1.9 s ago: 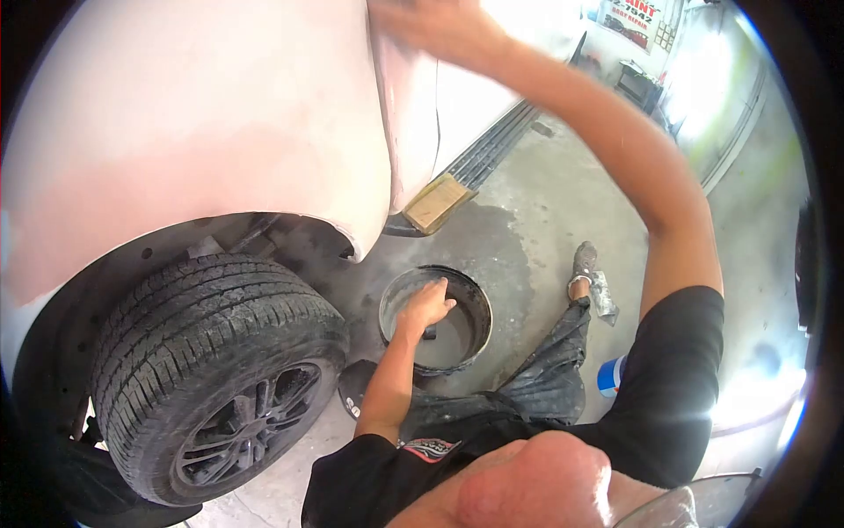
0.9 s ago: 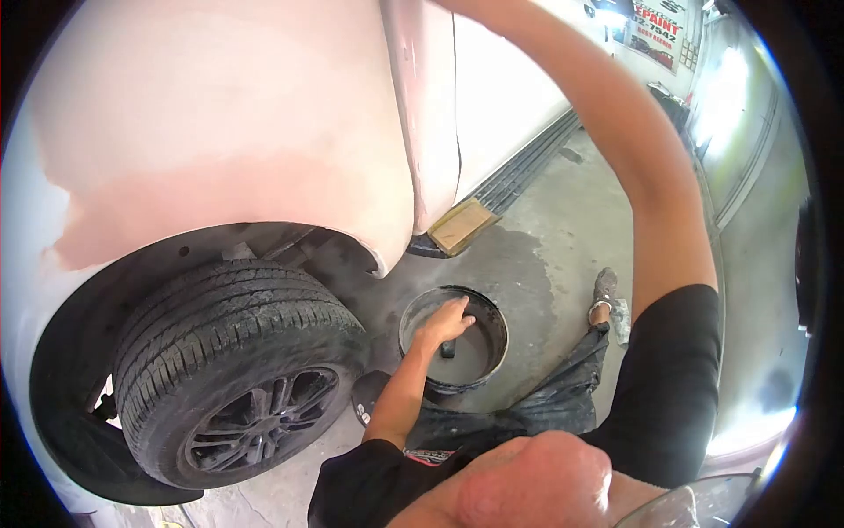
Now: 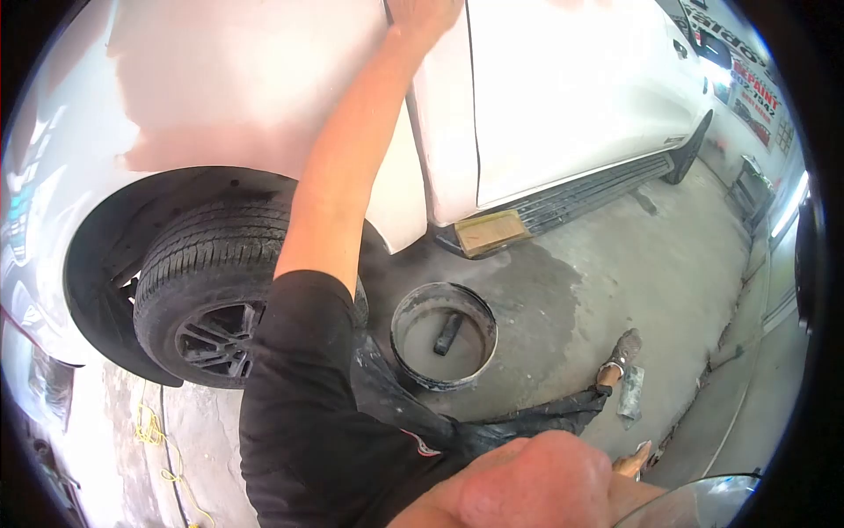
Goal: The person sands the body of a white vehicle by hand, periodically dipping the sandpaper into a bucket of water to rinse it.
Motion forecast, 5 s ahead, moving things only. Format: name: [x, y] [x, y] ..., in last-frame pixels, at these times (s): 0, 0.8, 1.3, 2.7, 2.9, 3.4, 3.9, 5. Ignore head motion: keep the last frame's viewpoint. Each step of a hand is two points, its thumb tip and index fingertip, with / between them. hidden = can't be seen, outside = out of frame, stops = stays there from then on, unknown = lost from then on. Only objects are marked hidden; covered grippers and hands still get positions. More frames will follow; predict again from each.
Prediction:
folded grey sandpaper: [646, 459] hidden hidden [624, 427] [629, 419] [598, 388] [525, 302] [485, 298]
left hand: outside [470, 167]/[426, 132] [456, 355]/[451, 358] [447, 56]/[404, 41] [465, 121]/[423, 102] [495, 308]/[487, 302] [492, 283]/[503, 294] [486, 315]/[475, 290]
right hand: [631, 460]/[650, 442] [620, 439]/[635, 417] [582, 492]/[597, 478] [614, 435]/[628, 417] [615, 433]/[628, 414] [597, 394]/[607, 376] [533, 301]/[537, 288] [491, 300]/[490, 310]

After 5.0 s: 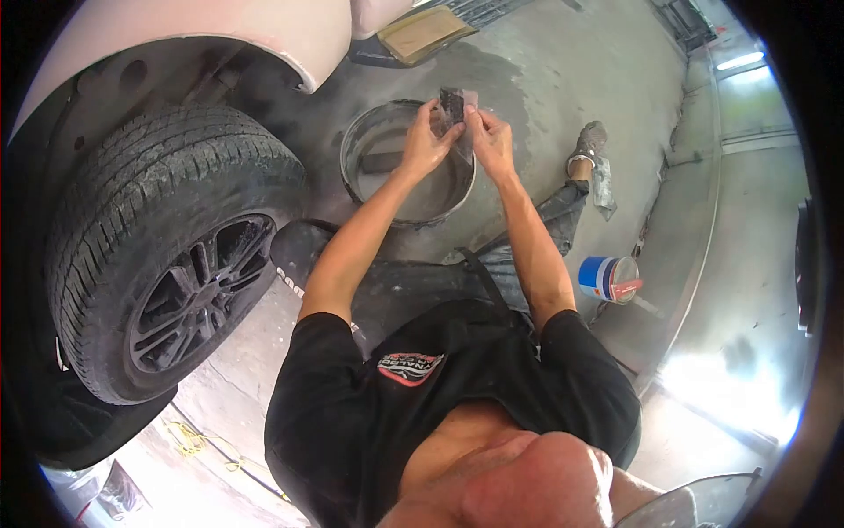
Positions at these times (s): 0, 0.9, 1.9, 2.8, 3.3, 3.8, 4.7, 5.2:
folded grey sandpaper: [455, 108] [460, 125] [470, 128] [468, 138] [407, 165] [401, 197] hidden outside
left hand: [462, 128]/[435, 101] [441, 128]/[440, 132] [427, 109]/[440, 115] [459, 124]/[458, 121] [360, 133]/[336, 130] [350, 131]/[339, 137] [350, 129]/[343, 136] [353, 131]/[346, 140]
right hand: [469, 109]/[466, 120] [472, 116]/[473, 127] [497, 120]/[498, 123] [475, 124]/[471, 122] [403, 159]/[411, 157] [404, 201]/[404, 200] unknown

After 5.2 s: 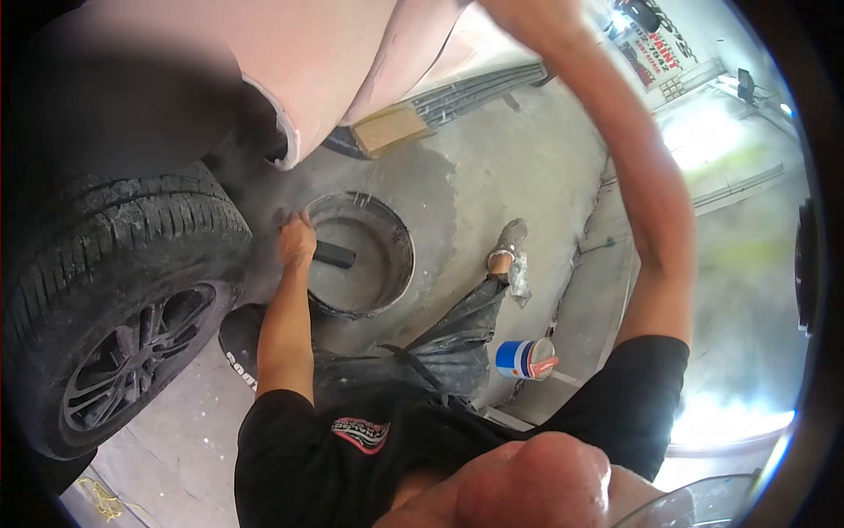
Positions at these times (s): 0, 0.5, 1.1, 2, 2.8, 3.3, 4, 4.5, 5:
folded grey sandpaper: [507, 2] [487, 25] hidden hidden hidden [465, 14] outside outside [462, 17]
right hand: outside [436, 19]/outside [447, 4]/outside outside unknown

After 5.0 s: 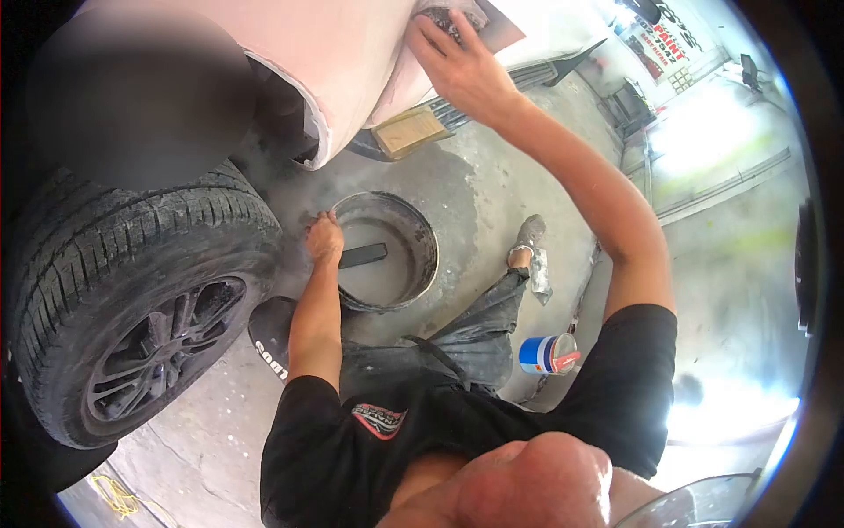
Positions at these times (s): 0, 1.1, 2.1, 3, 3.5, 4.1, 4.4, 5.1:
folded grey sandpaper: [470, 24] outside [471, 1] [470, 8] [469, 13] [519, 6] hidden hidden
right hand: [436, 49]/[418, 24] [447, 24]/[435, 1] [447, 25]/[434, 5] outside [445, 37]/[428, 8] [458, 3]/outside outside [461, 0]/outside

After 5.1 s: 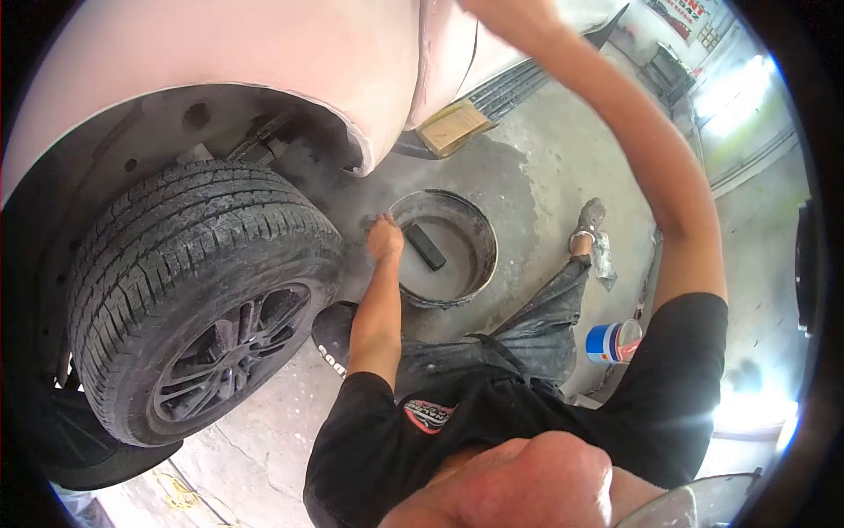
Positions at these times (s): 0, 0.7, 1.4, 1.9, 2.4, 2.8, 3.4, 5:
right hand: outside outside outside [467, 3]/outside outside outside outside outside

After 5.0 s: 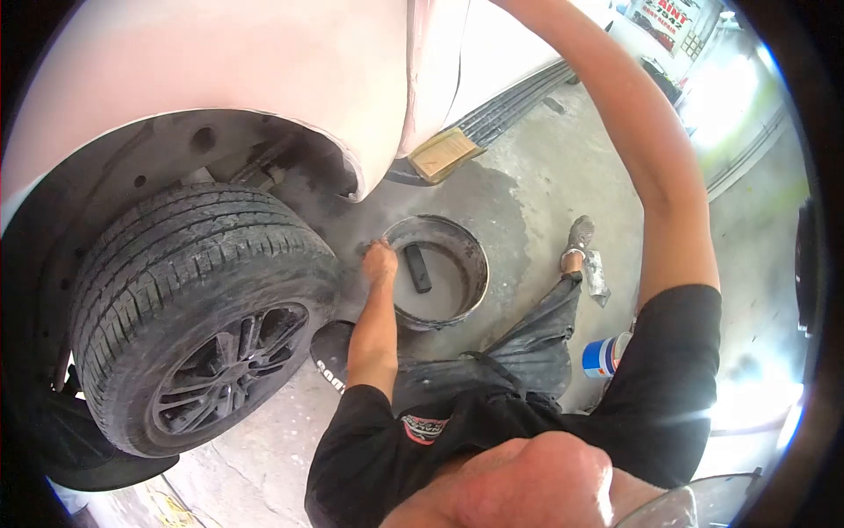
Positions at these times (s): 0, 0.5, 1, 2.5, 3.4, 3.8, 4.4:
folded grey sandpaper: hidden [505, 163] [530, 213] [497, 201] [482, 228] [459, 225] [442, 187]
left hand: [384, 238]/[378, 244] [403, 238]/[390, 231] [440, 290]/[435, 294] outside [463, 234]/[453, 230] [455, 213]/[447, 203] [446, 189]/[440, 179]
right hand: outside [492, 186]/[467, 166] [536, 223]/[523, 204] [507, 207]/[492, 191] [480, 220]/[474, 211] [454, 196]/[446, 215] [485, 167]/[447, 180]

